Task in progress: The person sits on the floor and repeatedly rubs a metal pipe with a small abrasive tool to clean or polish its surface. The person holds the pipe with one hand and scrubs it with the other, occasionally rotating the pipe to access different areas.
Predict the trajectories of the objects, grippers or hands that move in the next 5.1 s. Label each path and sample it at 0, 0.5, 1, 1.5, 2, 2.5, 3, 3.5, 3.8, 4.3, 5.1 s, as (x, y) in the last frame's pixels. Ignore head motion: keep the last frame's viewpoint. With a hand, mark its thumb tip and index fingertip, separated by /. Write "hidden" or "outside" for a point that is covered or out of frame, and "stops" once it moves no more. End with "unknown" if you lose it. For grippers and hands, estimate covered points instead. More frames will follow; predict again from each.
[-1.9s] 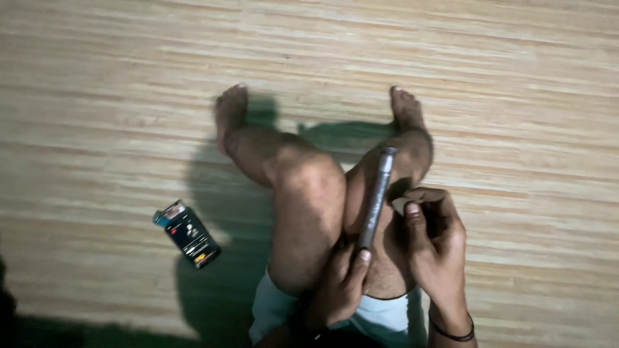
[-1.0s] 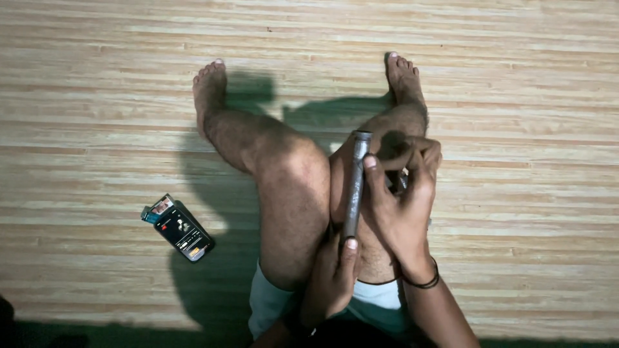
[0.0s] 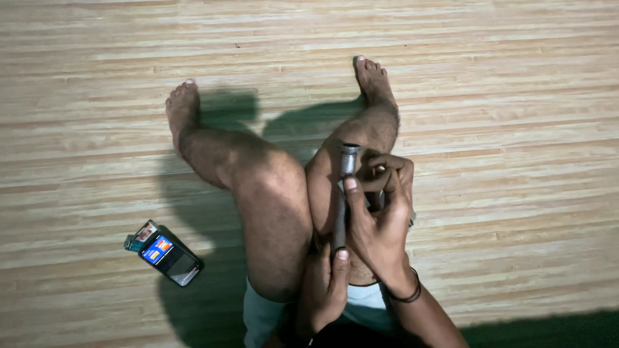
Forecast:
small piece of sandpaper: (342, 186) (337, 187) (337, 189) (339, 183) (331, 179) (335, 180) (340, 181) (335, 183) hidden hidden (340, 181)
left hand: (343, 250)/(346, 229) (342, 249)/(342, 222) (340, 247)/(342, 226) (341, 248)/(341, 226) (342, 244)/(344, 234) (340, 242)/(336, 223) (342, 244)/(341, 223) (347, 245)/(341, 230) (343, 252)/(337, 219) (346, 247)/(338, 223) (349, 244)/(341, 224)
right hand: (353, 177)/(358, 195) (345, 176)/(351, 194) (346, 180)/(355, 195) (349, 174)/(356, 191) (339, 170)/(350, 185) (352, 167)/(361, 186) (347, 173)/(359, 193) (342, 172)/(355, 193) (337, 216)/(351, 223) (339, 211)/(355, 220) (346, 173)/(359, 187)

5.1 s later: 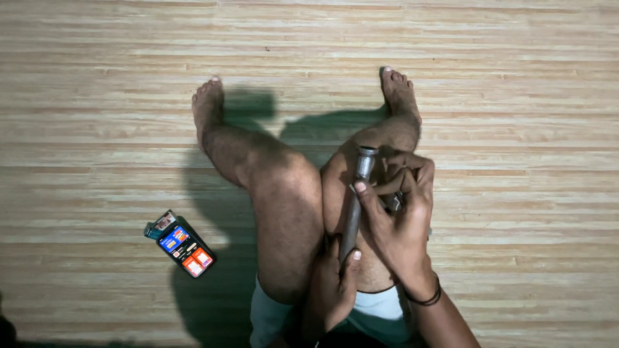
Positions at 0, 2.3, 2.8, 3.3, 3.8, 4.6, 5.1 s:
gray metal pipe with flanged end: (354, 207) (351, 216) (349, 218) (352, 216) (358, 218) (352, 211) (350, 211)
right hand: (360, 180)/(372, 195) (351, 191)/(368, 215) (350, 194)/(366, 218) (358, 191)/(374, 216) (363, 182)/(374, 196) (349, 193)/(362, 207) (347, 192)/(361, 206)

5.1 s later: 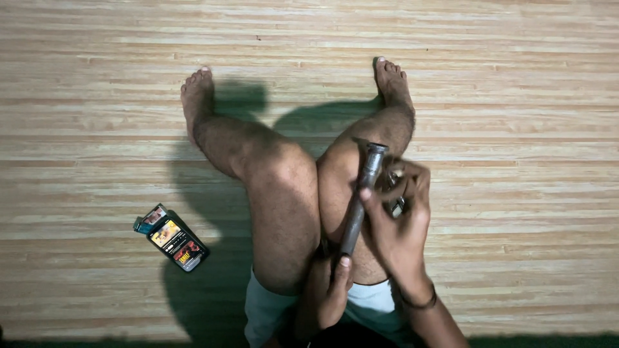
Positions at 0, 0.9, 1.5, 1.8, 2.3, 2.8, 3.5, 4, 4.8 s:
gray metal pipe with flanged end: (359, 206) (363, 202) (361, 200) (353, 204) (351, 194) (349, 203) (351, 207) (350, 209) (358, 211)
small piece of sandpaper: hidden (362, 178) (362, 173) (351, 173) (335, 209) hidden hidden hidden hidden
left hand: (347, 256)/(351, 282) (349, 253)/(350, 281) (352, 256)/(352, 269) (347, 254)/(340, 236) (342, 242)/(343, 225) (345, 243)/(336, 222) (354, 248)/(340, 232) (343, 253)/(335, 232) (350, 256)/(341, 243)
right hand: (362, 188)/(376, 202) (364, 175)/(380, 191) (368, 165)/(382, 186) (358, 164)/(372, 172) (342, 201)/(361, 216) (341, 210)/(359, 215) (349, 184)/(368, 192) (351, 193)/(367, 210) (361, 191)/(375, 214)

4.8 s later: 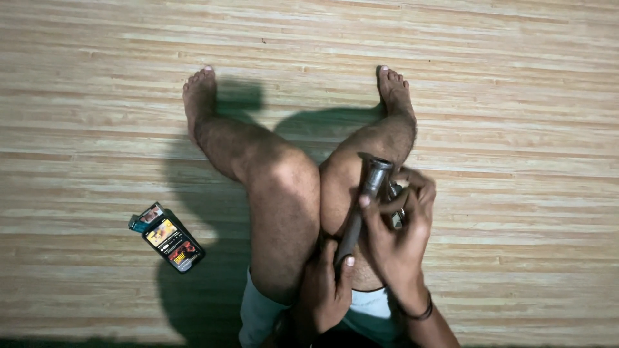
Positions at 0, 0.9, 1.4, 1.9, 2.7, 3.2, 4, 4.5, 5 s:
left hand: (350, 259)/(342, 246) (353, 254)/(349, 248) (353, 253)/(350, 246) (353, 252)/(349, 241) (352, 251)/(348, 242) (354, 252)/(349, 241) (351, 253)/(353, 280) (348, 252)/(351, 279) (360, 264)/(360, 253)
right hand: (365, 194)/(378, 217) (378, 186)/(393, 208) (370, 197)/(386, 215) (360, 216)/(375, 228) (377, 184)/(390, 208) (378, 180)/(393, 199) (364, 210)/(381, 230) (373, 190)/(389, 210) (371, 180)/(383, 199)

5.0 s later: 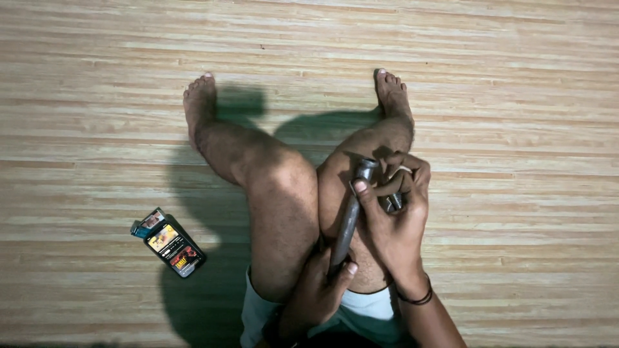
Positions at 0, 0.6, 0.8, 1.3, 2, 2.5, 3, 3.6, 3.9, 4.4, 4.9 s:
left hand: (353, 265)/(353, 254) (345, 256)/(352, 264) (338, 252)/(346, 265) (338, 254)/(348, 274) (347, 257)/(352, 260) (348, 258)/(348, 240) (351, 259)/(350, 260) (350, 256)/(348, 254) (353, 256)/(355, 257) (360, 260)/(349, 241) (349, 259)/(352, 280)
right hand: (360, 181)/(372, 200) (368, 185)/(380, 206) (349, 223)/(363, 241) (353, 212)/(366, 231) (356, 224)/(370, 241) (351, 223)/(366, 243) (362, 207)/(375, 228) (358, 213)/(372, 234) (368, 190)/(382, 211) (376, 184)/(395, 211) (372, 194)/(390, 218)

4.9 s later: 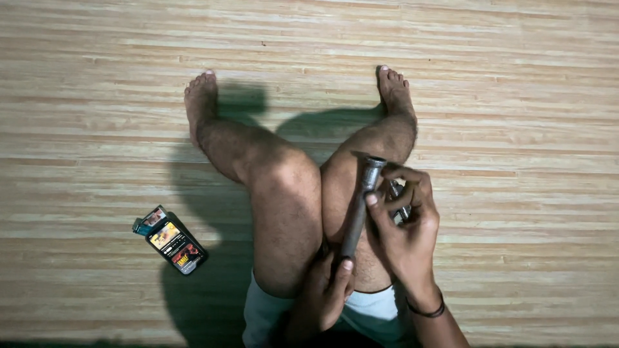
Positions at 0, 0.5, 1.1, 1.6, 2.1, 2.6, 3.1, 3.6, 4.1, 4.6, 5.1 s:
small piece of sandpaper: (362, 192) (362, 192) hidden hidden (362, 196) hidden hidden hidden hidden hidden (370, 180)
left hand: (349, 258)/(352, 280) (356, 260)/(351, 253) (358, 257)/(360, 282) (362, 260)/(358, 282) (364, 260)/(357, 283) (358, 257)/(362, 279) (355, 258)/(360, 274) (359, 261)/(366, 268) stops
right hand: (372, 193)/(389, 217) (369, 183)/(386, 208) (368, 207)/(384, 228) (370, 187)/(387, 210) (368, 189)/(388, 213) (371, 202)/(387, 222) (362, 216)/(379, 238) (364, 224)/(389, 217) (364, 212)/(385, 187) (375, 189)/(412, 157) (377, 176)/(417, 145)

